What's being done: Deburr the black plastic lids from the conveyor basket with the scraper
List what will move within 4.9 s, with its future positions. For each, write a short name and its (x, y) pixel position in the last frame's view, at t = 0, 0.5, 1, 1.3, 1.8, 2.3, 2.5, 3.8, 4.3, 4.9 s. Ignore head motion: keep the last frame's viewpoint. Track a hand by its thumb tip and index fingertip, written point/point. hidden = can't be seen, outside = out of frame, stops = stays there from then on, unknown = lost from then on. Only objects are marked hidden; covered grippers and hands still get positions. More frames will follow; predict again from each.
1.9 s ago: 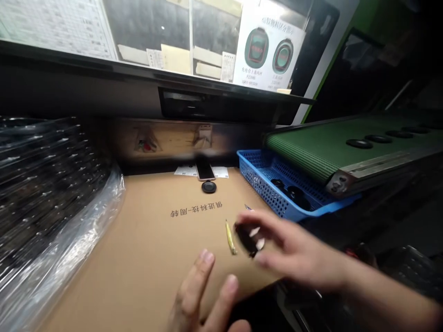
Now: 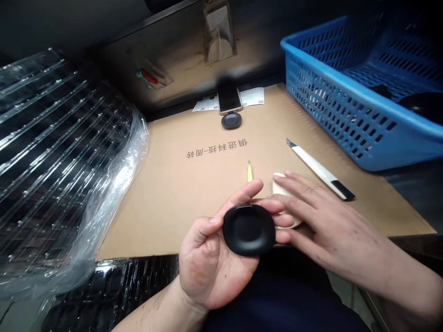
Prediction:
black oval plastic lid: (249, 230) (207, 250) (212, 241) (220, 242) (221, 239) (214, 249) (220, 244) (216, 280) (215, 257) (205, 247)
cream half-round felt pad: (284, 198) (268, 220) (248, 247) (234, 267) (246, 279) (231, 271) (219, 292) (262, 308) (249, 326) (266, 265)
left hand: (225, 212)/(261, 184) (188, 226)/(222, 207) (205, 220)/(224, 209) (212, 212)/(220, 220) (209, 208)/(238, 197) (203, 213)/(225, 226) (184, 211)/(230, 228) (181, 225)/(236, 245) (177, 218)/(226, 243) (193, 211)/(203, 231)

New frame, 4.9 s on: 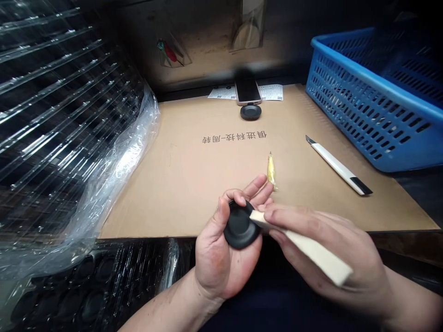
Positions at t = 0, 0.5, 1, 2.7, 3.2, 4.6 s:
black oval plastic lid: (242, 224) (244, 217) (252, 224) (254, 234) (257, 228) (256, 240)
cream half-round felt pad: (303, 244) (309, 241) (301, 227) (337, 270) (265, 316) (309, 191)
white scraper knife with black end: (338, 166) (338, 166) (338, 166) (338, 166) (338, 166) (335, 183)
left hand: (224, 190)/(242, 207) (226, 186)/(261, 184) (241, 192)/(270, 184) (247, 207)/(275, 187) (216, 188)/(278, 210) (235, 207)/(266, 209)
right hand: (269, 251)/(252, 230) (284, 246)/(266, 230) (276, 222)/(262, 200) (305, 263)/(294, 233) (262, 308)/(226, 278) (321, 184)/(304, 164)

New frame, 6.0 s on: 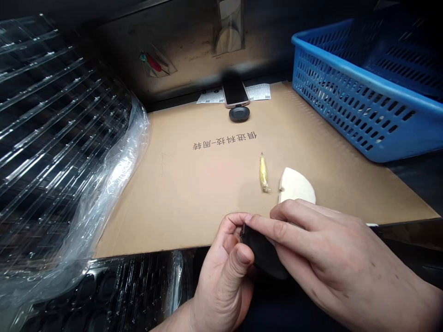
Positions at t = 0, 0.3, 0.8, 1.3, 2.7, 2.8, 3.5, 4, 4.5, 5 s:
black oval plastic lid: (263, 252) (264, 254) (241, 233) (242, 237) (243, 232) (250, 237) (259, 246) (263, 256) (251, 250) (250, 244)
white scraper knife with black end: (311, 223) (315, 223) (297, 247) (291, 251) (303, 239) (323, 245) (310, 244) (332, 225) (311, 220) (305, 219)
left hand: (245, 242)/(257, 221) (247, 244)/(258, 221) (264, 256)/(240, 200) (232, 234)/(241, 200) (257, 246)/(241, 192) (266, 256)/(248, 197) (277, 270)/(267, 200) (232, 222)/(287, 216) (219, 208)/(280, 213) (216, 203)/(277, 208)
right hand: (272, 237)/(248, 225) (277, 236)/(251, 226) (281, 246)/(256, 221) (284, 248)/(248, 237) (276, 247)/(259, 236) (279, 239)/(266, 246) (273, 238)/(262, 254) (283, 223)/(289, 247) (273, 216)/(279, 247) (275, 219)/(277, 240)

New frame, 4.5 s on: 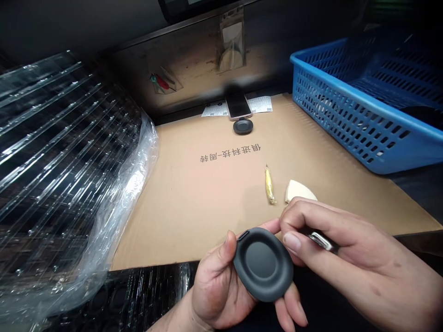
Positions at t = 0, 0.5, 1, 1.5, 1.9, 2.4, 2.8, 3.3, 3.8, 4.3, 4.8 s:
black oval plastic lid: (263, 264) (262, 254) (251, 238) (226, 226) (232, 235) (235, 237) (234, 239) (233, 243) hidden hidden (232, 209)
cream half-round felt pad: (299, 194) (299, 194) (299, 194) (299, 194) (299, 194) (299, 194) (299, 194) (299, 194) (299, 194) (298, 210) (299, 203)
white scraper knife with black end: (318, 239) (313, 239) (328, 240) (322, 221) (304, 229) (300, 235) (298, 241) (299, 245) (344, 178) (350, 191) (350, 191)
left hand: (231, 223)/(288, 226) (228, 218)/(285, 221) (220, 206)/(281, 216) (215, 197)/(272, 219) (218, 203)/(266, 272) (221, 204)/(267, 275) (223, 200)/(266, 276) (217, 201)/(264, 264) (194, 184)/(236, 188) (195, 184)/(249, 182) (230, 195)/(254, 186)
right hand: (283, 233)/(290, 262) (285, 234)/(288, 255) (291, 230)/(299, 256) (288, 218)/(269, 204) (274, 225)/(250, 216) (271, 230)/(242, 213) (272, 234)/(235, 216) (276, 238)/(230, 223) (323, 176)/(317, 157) (302, 228)/(286, 197) unknown

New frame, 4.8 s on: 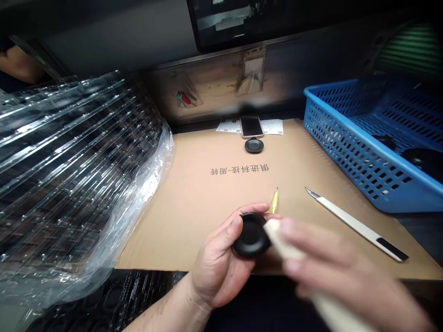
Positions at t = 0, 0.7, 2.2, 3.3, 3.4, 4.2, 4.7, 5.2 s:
black oval plastic lid: (251, 235) (188, 168) hidden (185, 152) stops
cream half-round felt pad: (306, 230) (310, 222) stops
left hand: (241, 215)/(264, 209) (195, 154)/(193, 156) (261, 140)/(253, 128) (253, 156)/(260, 137) (263, 153)/(269, 138) (285, 167)/(284, 153) (295, 163)/(292, 155) (299, 158)/(284, 147)

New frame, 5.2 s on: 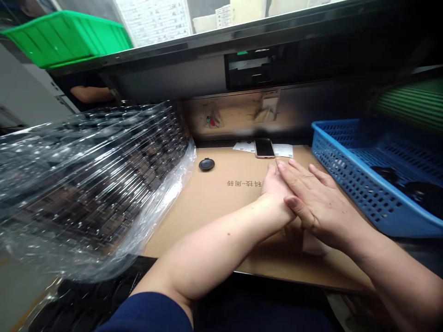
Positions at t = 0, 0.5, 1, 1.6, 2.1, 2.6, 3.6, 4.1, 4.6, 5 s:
black oval plastic lid: outside outside outside outside outside (262, 236) (275, 238) (274, 236) (279, 235) (272, 236)
cream half-round felt pad: (313, 242) (313, 242) (313, 242) (313, 242) (313, 242) (315, 254) (304, 298) (278, 286) (276, 293) (285, 294)
left hand: (307, 177)/(295, 167) (310, 196)/(308, 184) (305, 185)/(301, 173) (276, 204)/(266, 215) (272, 210)/(288, 213) (250, 218)/(275, 216) (267, 216)/(289, 208) (263, 217)/(289, 220) (239, 204)/(294, 222) (232, 202)/(285, 226)
right hand: (288, 199)/(278, 165) (230, 279)/(222, 212) (251, 294)/(227, 268) outside (439, 151)/outside (314, 279)/(299, 243) (306, 291)/(278, 259) (291, 298)/(264, 267) (288, 303)/(255, 270) (291, 311)/(267, 287)

